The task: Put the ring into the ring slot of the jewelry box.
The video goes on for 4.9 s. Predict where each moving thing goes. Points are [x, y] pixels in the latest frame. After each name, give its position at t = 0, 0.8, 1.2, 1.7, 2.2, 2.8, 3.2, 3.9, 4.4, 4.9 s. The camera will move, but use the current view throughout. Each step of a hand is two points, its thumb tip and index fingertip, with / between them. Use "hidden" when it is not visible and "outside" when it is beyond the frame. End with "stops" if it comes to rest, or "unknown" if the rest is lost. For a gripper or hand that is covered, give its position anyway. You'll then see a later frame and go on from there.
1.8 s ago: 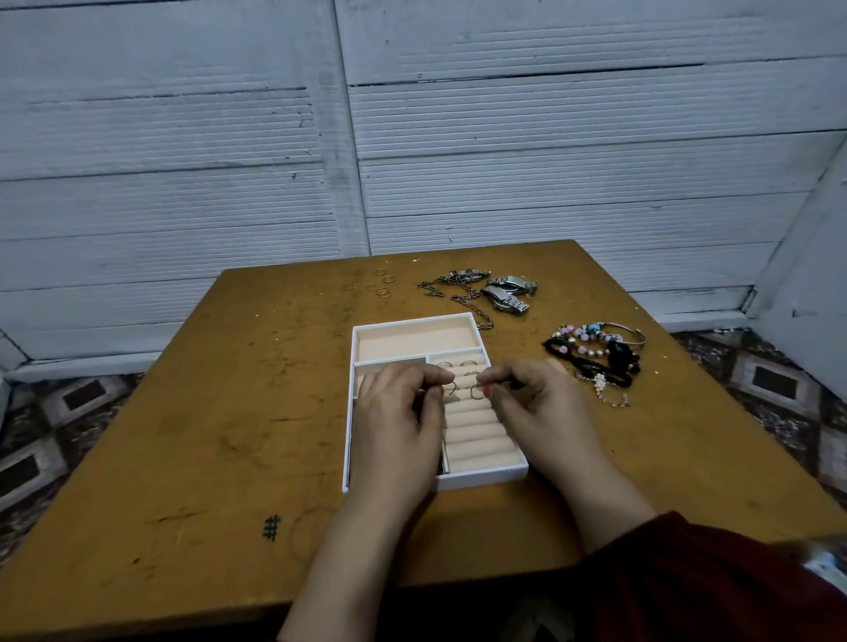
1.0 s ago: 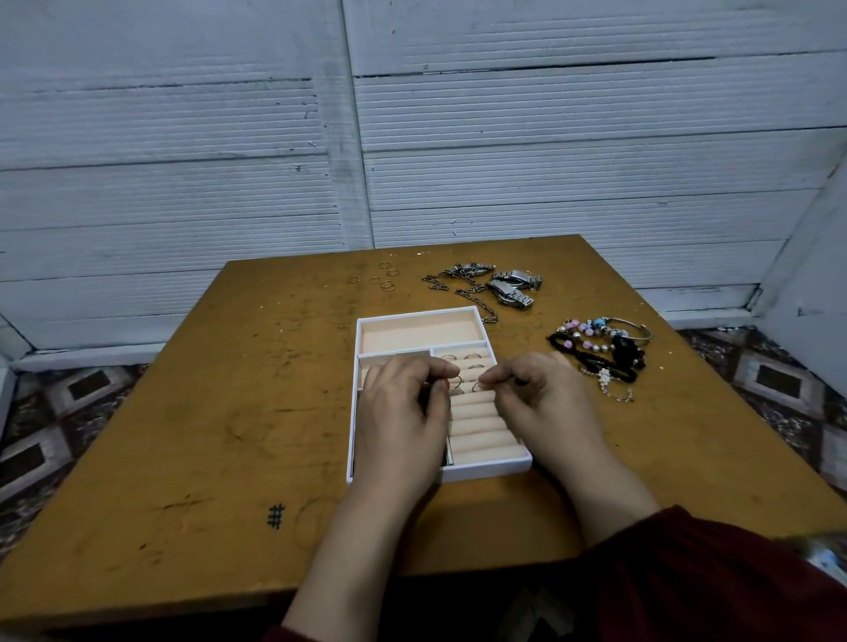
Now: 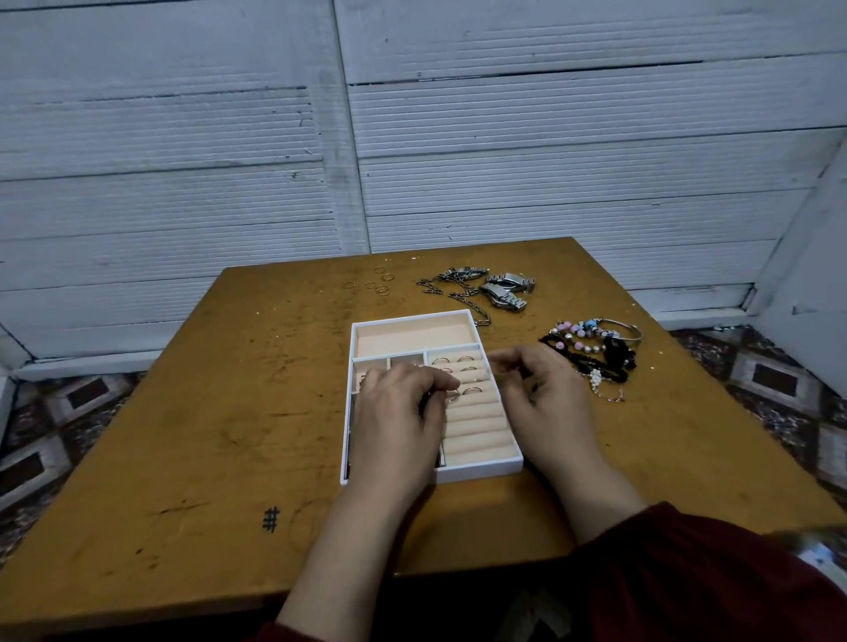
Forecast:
left hand: [435, 389]/[457, 378] [442, 399]/[454, 394] [438, 396]/[453, 395] [415, 378]/[442, 367] [403, 308]/[425, 295] [339, 271]/[348, 260] [348, 275]/[360, 266] [368, 282]/[371, 278] stops
right hand: [512, 370]/[488, 357] [512, 370]/[490, 358] [515, 373]/[489, 361] [513, 370]/[489, 359] [463, 308]/[443, 293] [397, 270]/[389, 259] [373, 283]/[379, 278] [380, 271]/[379, 269] [384, 279]/[383, 274] [386, 275]/[384, 273]

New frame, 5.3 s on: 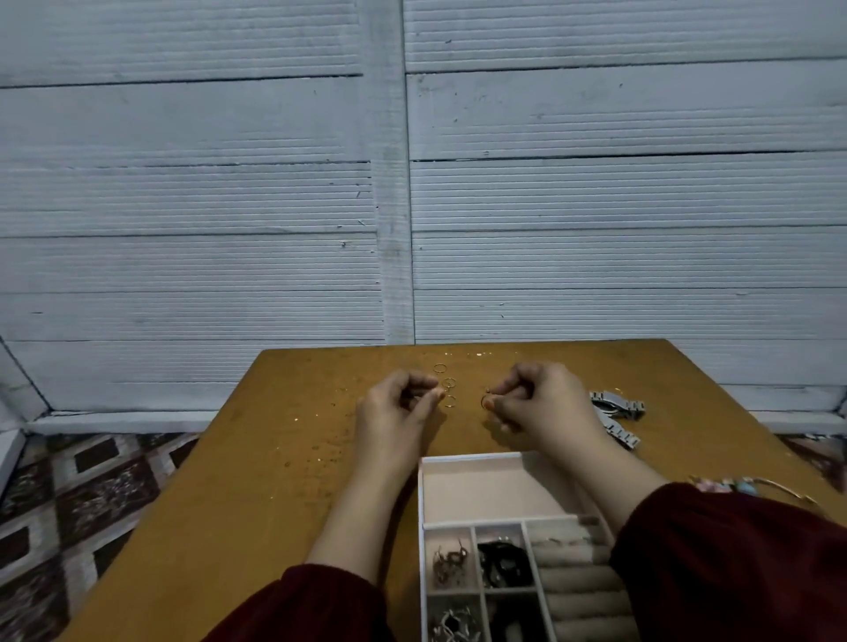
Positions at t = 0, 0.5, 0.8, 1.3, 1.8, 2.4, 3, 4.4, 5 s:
thin gold ring: [487, 401] [632, 561] [657, 633] outside outside outside stops
thin gold ring: [441, 393] [519, 534] outside outside outside outside outside outside outside
left hand: [440, 392]/[439, 383] [502, 533]/[514, 524] outside/[611, 631] outside/[606, 640] outside/[595, 636] outside outside outside outside/[615, 626]
right hand: [493, 406]/[497, 400] [629, 536]/[628, 518] [658, 620]/[658, 612] [646, 635]/[654, 631] [626, 625]/[618, 621] outside/[625, 639] [693, 615]/[675, 583] [698, 616]/[683, 590] [686, 612]/[668, 586]

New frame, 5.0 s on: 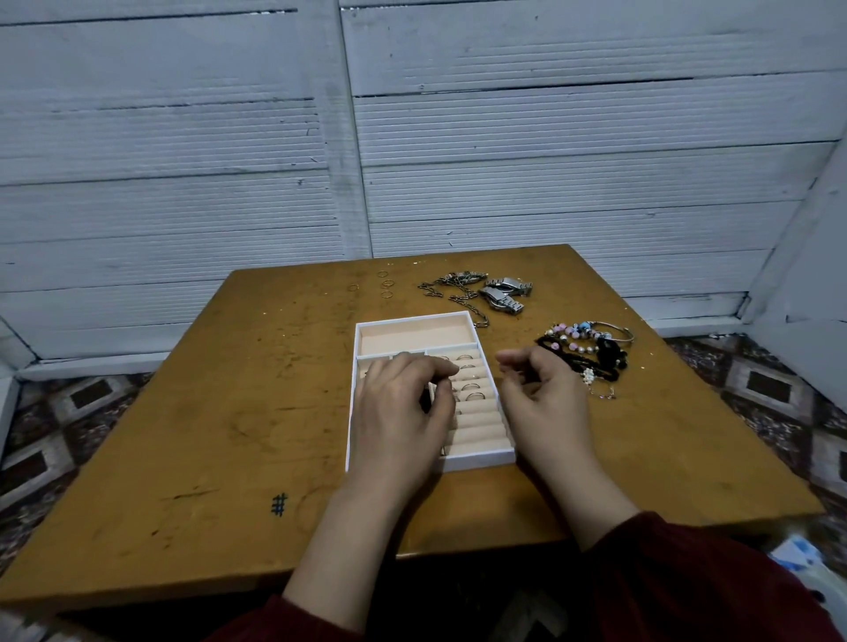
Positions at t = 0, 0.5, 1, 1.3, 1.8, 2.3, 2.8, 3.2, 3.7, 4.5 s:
thin gold ring: hidden hidden hidden hidden [351, 279] [389, 267] [394, 270] [396, 272] [414, 278] [479, 400]
thin gold ring: [386, 295] [386, 295] [386, 295] hidden hidden hidden [382, 290] [377, 291] [369, 292] [443, 389]
left hand: [444, 380]/[455, 370] [391, 289]/[401, 277] [338, 286]/[344, 277] [336, 287]/[328, 270] [344, 288]/[339, 274] [387, 284]/[378, 285] [387, 289]/[379, 292] [373, 278]/[371, 286] [359, 282]/[368, 285] [437, 385]/[439, 377]
right hand: [508, 372]/[495, 356] [419, 289]/[406, 280] [385, 266]/[376, 265] [355, 279]/[350, 272] [350, 276]/[348, 274] [390, 264]/[391, 263] [394, 267]/[394, 266] [397, 269]/[398, 268] [419, 280]/[419, 276] [477, 394]/[479, 383]

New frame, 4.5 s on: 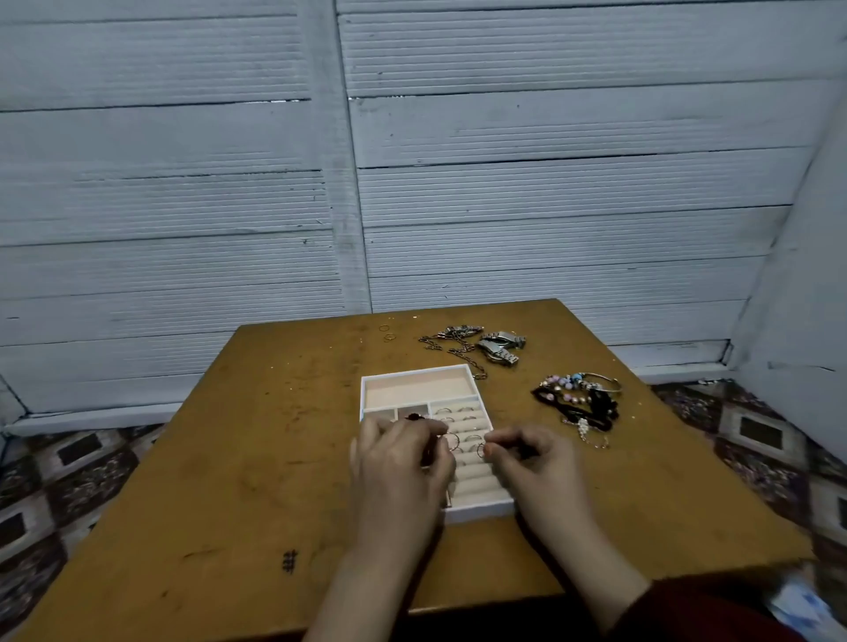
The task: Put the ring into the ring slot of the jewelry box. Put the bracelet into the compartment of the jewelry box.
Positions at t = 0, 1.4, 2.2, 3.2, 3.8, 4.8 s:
thin gold ring: [450, 442] [453, 460] [463, 472] [464, 478] hidden hidden
pearl flower bracelet: [593, 435] [593, 435] [593, 435] [593, 435] hidden [610, 421]
left hand: [444, 438]/[445, 430] [448, 456]/[446, 451] [459, 466]/[455, 464] [453, 470]/[458, 460] [513, 450]/[516, 435] [574, 405]/[574, 403]
right hand: [480, 446]/[482, 435] [501, 464]/[486, 462] [511, 464]/[503, 424] [511, 466]/[504, 425] [545, 455]/[532, 436] [618, 412]/[614, 414]

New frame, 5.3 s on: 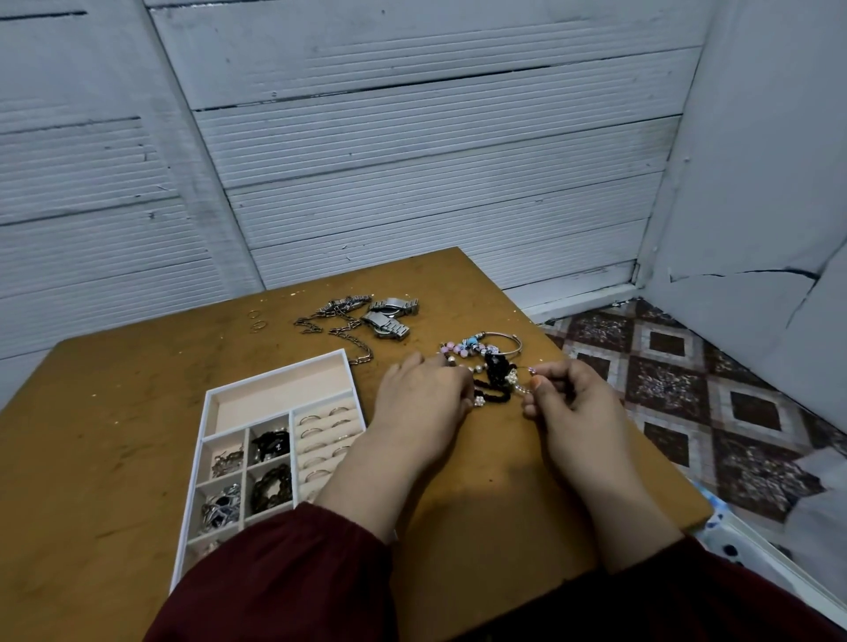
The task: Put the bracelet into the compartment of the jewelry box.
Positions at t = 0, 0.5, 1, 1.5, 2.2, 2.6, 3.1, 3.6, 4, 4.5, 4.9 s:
pearl flower bracelet: [519, 385] [520, 385] [509, 387] [483, 398] [280, 481] [254, 500] [204, 469] [216, 462] [227, 461] stops
pearl flower bracelet: [476, 400] [485, 388] [472, 391] [392, 410] [159, 500] [149, 504] [134, 501] [129, 501] [138, 499] [139, 500] [185, 494]
left hand: [474, 384]/[473, 381] [469, 361]/[471, 369] [455, 364]/[453, 376] [373, 389]/[377, 399] [122, 501]/[131, 500] [118, 507]/[119, 504] [109, 502]/[108, 499] [112, 499]/[100, 507] [115, 502]/[114, 501] [120, 502]/[113, 509] [156, 485]/[163, 488]
right hand: [538, 372]/[530, 371] [535, 373]/[530, 369] [521, 375]/[517, 373] [499, 380]/[495, 382] [295, 468]/[282, 458] [262, 486]/[260, 472] [220, 437]/[212, 443] [206, 433]/[209, 427] [204, 431]/[212, 418] [367, 402]/[371, 383] [371, 417]/[363, 388]

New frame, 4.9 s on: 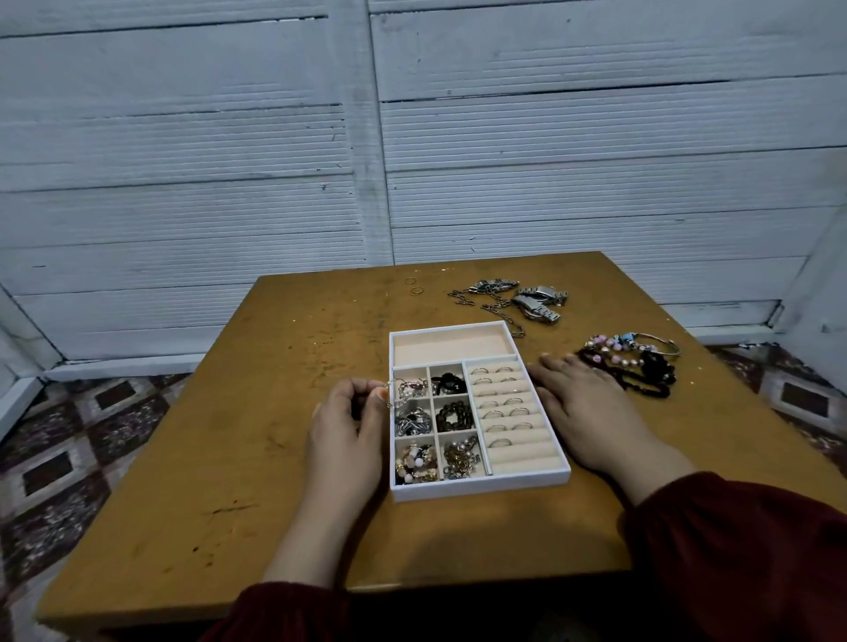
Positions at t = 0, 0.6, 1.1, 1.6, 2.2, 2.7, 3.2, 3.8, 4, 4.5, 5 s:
pearl flower bracelet: [400, 401] [411, 376] [413, 384] hidden hidden [409, 399] stops
thin gold ring: [416, 290] [416, 290] [416, 290] [416, 290] [416, 290] [416, 290] [416, 291] [429, 276] [430, 274] [430, 279] [434, 289]
left hand: [376, 389]/[385, 392] [393, 358]/[399, 368] [415, 367]/[404, 361] [427, 348]/[421, 350] [451, 310]/[448, 313] [398, 297]/[406, 289] [397, 281]/[403, 281] [424, 284]/[425, 281] [423, 290]/[424, 287] [423, 293]/[419, 291] [423, 295]/[415, 292]
right hand: [534, 382]/[522, 357] [533, 382]/[523, 357] [534, 382]/[524, 357] [534, 383]/[523, 358] [502, 327]/[491, 327] [432, 288]/[422, 286] [419, 285]/[414, 285] [437, 267]/[427, 271] [439, 266]/[427, 269] [438, 274]/[426, 274] [442, 282]/[432, 284]

